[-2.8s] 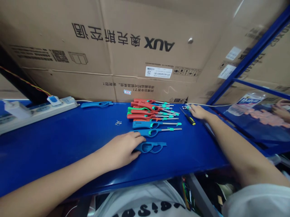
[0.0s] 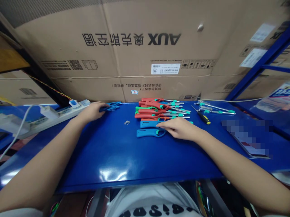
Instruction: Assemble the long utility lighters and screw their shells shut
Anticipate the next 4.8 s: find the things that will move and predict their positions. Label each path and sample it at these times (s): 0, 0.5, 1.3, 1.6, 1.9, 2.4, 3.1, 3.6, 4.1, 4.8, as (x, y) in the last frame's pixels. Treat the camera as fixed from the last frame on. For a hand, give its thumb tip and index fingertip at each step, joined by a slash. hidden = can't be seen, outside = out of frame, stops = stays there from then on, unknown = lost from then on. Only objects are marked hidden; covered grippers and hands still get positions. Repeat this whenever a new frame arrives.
blue utility lighter: (152, 133) (153, 132) (155, 135) (155, 136) (155, 133) (150, 130) (139, 118) (148, 124) (149, 125) (156, 138)
lighter mechanism with metal tube: hidden hidden hidden hidden hidden hidden (171, 116) (157, 132) (160, 138) (208, 105)
left hand: (106, 111)/(109, 107) (135, 121)/(136, 121) (153, 141)/(154, 133) (155, 143)/(157, 134) (154, 139)/(155, 132) (152, 139)/(149, 130) (144, 124)/(139, 125) (156, 133)/(155, 128) (156, 132)/(156, 127) (150, 142)/(156, 136)
right hand: (165, 128)/(157, 128) (163, 134)/(156, 128) (161, 142)/(164, 133) (160, 146)/(162, 135) (162, 137)/(162, 132) (162, 125)/(164, 128) (170, 116)/(173, 119) (158, 131)/(160, 133) (162, 134)/(163, 136) (207, 105)/(209, 107)

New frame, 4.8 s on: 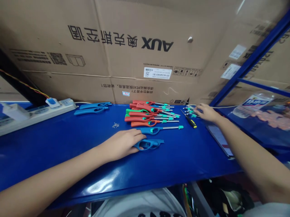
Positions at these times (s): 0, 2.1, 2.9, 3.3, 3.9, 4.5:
blue utility lighter: (146, 144) hidden (91, 115) stops
blue utility lighter: (150, 130) (152, 136) (148, 140) stops
right hand: (194, 111)/(196, 113) (159, 143)/(161, 132) (152, 149)/(152, 137) (151, 149)/(152, 137) (150, 149)/(153, 138) (150, 148)/(152, 136)

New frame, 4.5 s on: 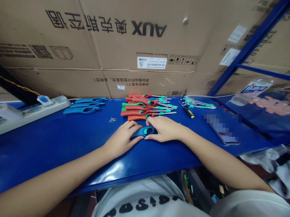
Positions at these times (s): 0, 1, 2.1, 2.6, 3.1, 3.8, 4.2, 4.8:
blue utility lighter: (143, 131) (138, 130) (143, 132) (126, 139) (79, 123) (75, 114) stops
orange utility lighter: (140, 118) (140, 118) (140, 118) (140, 118) (143, 118) (144, 130) (147, 130) (146, 132)
lighter mechanism with metal tube: hidden (149, 123) (195, 100) (192, 100) hidden hidden hidden hidden
left hand: (143, 137)/(144, 129) (140, 133)/(136, 131) (141, 138)/(146, 127) (118, 141)/(128, 138) (71, 122)/(73, 120) (110, 129)/(118, 119) (145, 137)/(148, 128) (144, 137)/(146, 129)
right hand: (146, 139)/(148, 128) (150, 122)/(152, 125) (192, 99)/(192, 101) (191, 102)/(190, 102) (149, 125)/(149, 122) (150, 137)/(152, 125) (149, 138)/(152, 127) (148, 140)/(151, 131)

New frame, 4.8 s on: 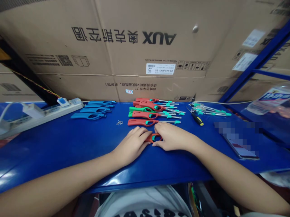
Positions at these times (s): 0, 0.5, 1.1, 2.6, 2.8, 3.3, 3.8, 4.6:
orange utility lighter: (152, 138) (151, 135) (146, 128) (135, 122) (137, 119) (154, 135) (143, 141) (104, 99)
red utility lighter: (143, 122) (143, 122) (143, 122) (143, 122) (143, 122) (143, 122) (144, 123) (147, 136)
lighter mechanism with metal tube: hidden hidden hidden (149, 131) (162, 113) (204, 107) hidden hidden
left hand: (149, 142)/(152, 134) (149, 140)/(153, 133) (147, 132)/(148, 126) (150, 131)/(152, 127) (147, 125)/(149, 123) (150, 144)/(155, 130) (131, 141)/(139, 140) (105, 98)/(105, 97)
right hand: (154, 145)/(157, 136) (154, 144)/(157, 132) (155, 128)/(157, 133) (150, 129)/(153, 137) (160, 116)/(161, 123) (201, 105)/(204, 109) (157, 125)/(153, 119) (155, 143)/(155, 133)

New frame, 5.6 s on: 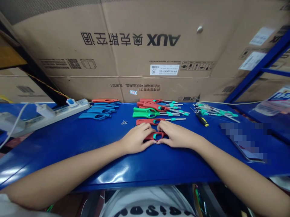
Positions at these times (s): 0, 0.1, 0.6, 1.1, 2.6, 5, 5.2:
red utility lighter: (153, 136) (153, 136) (152, 136) (153, 136) (135, 112) hidden (108, 102)
red utility lighter: (149, 121) (149, 121) (149, 121) (149, 121) (149, 121) (153, 134) (153, 135)
left hand: (156, 142)/(156, 134) (156, 142)/(156, 134) (157, 142)/(156, 133) (157, 142)/(157, 133) (142, 119)/(138, 119) unknown
right hand: (158, 143)/(160, 134) (157, 143)/(160, 135) (158, 143)/(161, 133) (159, 142)/(162, 135) (172, 111)/(175, 115) (157, 141)/(161, 130) (158, 143)/(163, 133)

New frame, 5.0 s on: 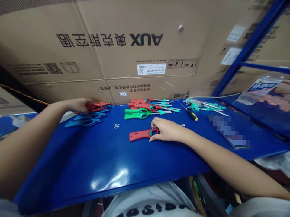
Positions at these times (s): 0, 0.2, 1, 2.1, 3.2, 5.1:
red utility lighter: (145, 134) (145, 136) (144, 132) (143, 128) (128, 118) hidden
lighter mechanism with metal tube: hidden hidden hidden hidden (154, 125) (190, 104)
right hand: (150, 141)/(153, 130) (150, 143)/(155, 132) (148, 126)/(153, 129) (153, 124)/(159, 129) (155, 130)/(151, 126) (185, 95)/(188, 96)

